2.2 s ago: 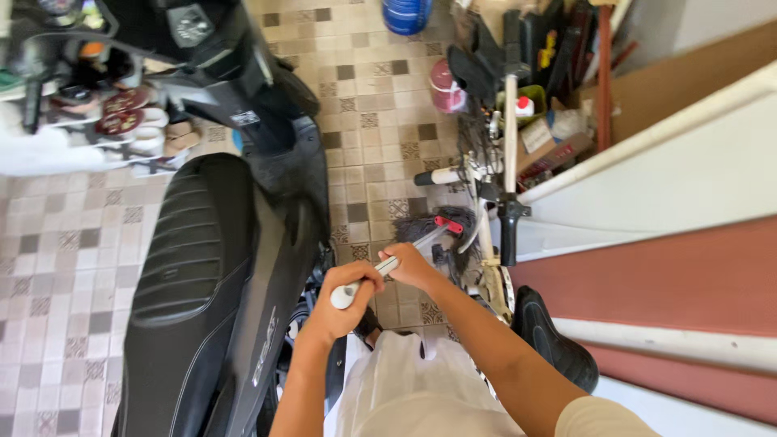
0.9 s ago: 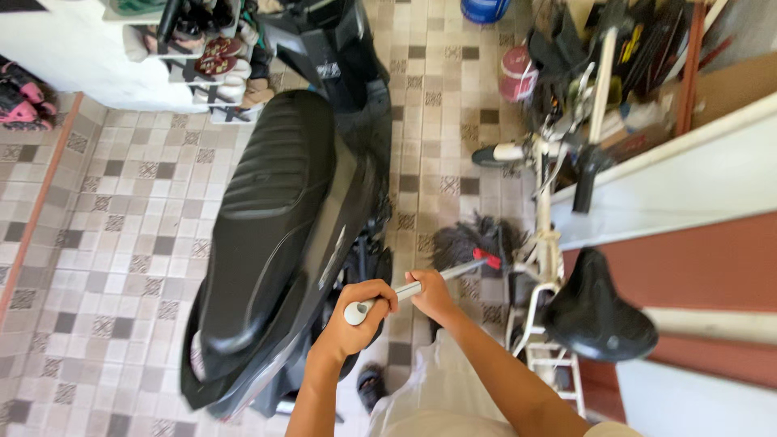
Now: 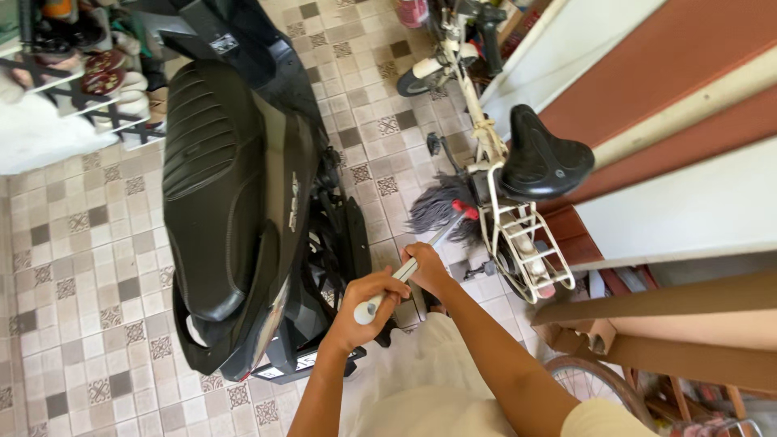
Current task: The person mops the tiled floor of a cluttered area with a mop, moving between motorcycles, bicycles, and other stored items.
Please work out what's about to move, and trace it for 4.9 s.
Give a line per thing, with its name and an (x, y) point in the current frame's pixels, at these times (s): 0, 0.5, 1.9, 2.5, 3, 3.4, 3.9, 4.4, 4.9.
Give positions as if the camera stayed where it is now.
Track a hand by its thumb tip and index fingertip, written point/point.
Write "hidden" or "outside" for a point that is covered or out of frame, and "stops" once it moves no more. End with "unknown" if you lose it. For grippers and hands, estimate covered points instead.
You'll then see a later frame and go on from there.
grey string mop with white handle: (422, 254) (433, 302) (361, 381) outside outside (47, 403) outside outside outside
left hand: (394, 298)/(403, 298) (419, 316)/(423, 320) (330, 400)/(346, 399) outside outside outside outside outside outside
right hand: (402, 254)/(411, 260) (397, 300)/(400, 294) (351, 366)/(350, 362) outside/(206, 429) outside/(151, 433) (91, 395)/(94, 387) outside outside outside

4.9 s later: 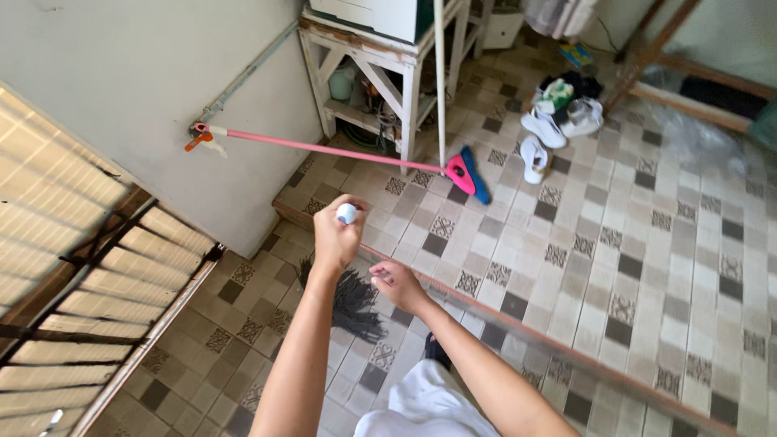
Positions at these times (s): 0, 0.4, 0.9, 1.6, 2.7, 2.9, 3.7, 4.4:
grey string mop with white handle: (345, 257) (327, 220) (281, 179) (238, 155) (286, 159) (287, 160) (274, 156) (299, 144)
pink broom with blue edge: (340, 152) (340, 152) (340, 152) (364, 162) (398, 75) (379, 58) outside outside
left hand: (361, 214)/(368, 210) (324, 158)/(327, 156) (263, 122)/(262, 117) (217, 117)/(215, 111) (285, 102)/(287, 102) (285, 101)/(287, 102) (268, 104)/(268, 103) (303, 92)/(305, 94)
right hand: (374, 281)/(373, 272) (409, 210)/(407, 211) (347, 181)/(344, 183) (281, 174)/(282, 162) (349, 48)/(350, 51) outside outside (367, 80)/(368, 81)

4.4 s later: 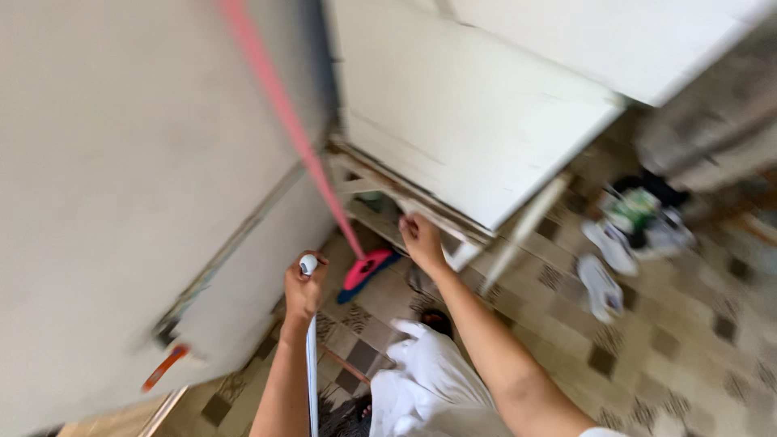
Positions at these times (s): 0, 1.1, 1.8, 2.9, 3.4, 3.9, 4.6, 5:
grey string mop with white handle: (311, 352) (279, 383) (254, 392) (252, 387) (251, 401) (276, 409) outside outside
off-white plastic pipe: (524, 231) (377, 254) (277, 193) (303, 157) (303, 169) (303, 169) (303, 169) hidden
left hand: (321, 264)/(324, 264) (282, 283)/(284, 279) (244, 304)/(244, 299) (245, 309)/(248, 300) (249, 311)/(254, 305) (287, 324)/(291, 319) outside outside
right hand: (404, 222)/(405, 220) (368, 232)/(375, 222) (283, 176)/(284, 153) (303, 153)/(323, 144) (325, 246)/(326, 248) (334, 304)/(327, 300) outside outside

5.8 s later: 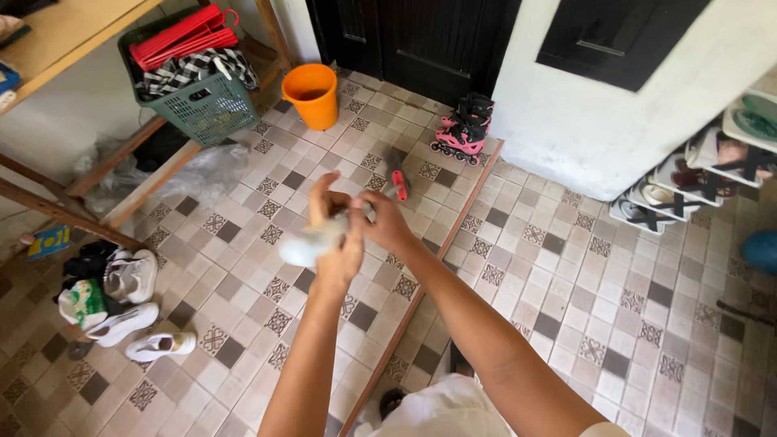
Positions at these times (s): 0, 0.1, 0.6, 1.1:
grey string mop with white handle: (362, 216) (381, 208) (413, 184) (411, 125)
left hand: (359, 202)/(333, 173) (393, 204)/(382, 166) (439, 171)/(450, 162) (440, 129)/(448, 117)
right hand: (359, 213)/(359, 206) (369, 214)/(369, 208) (390, 207)/(398, 208) (397, 154)/(401, 149)

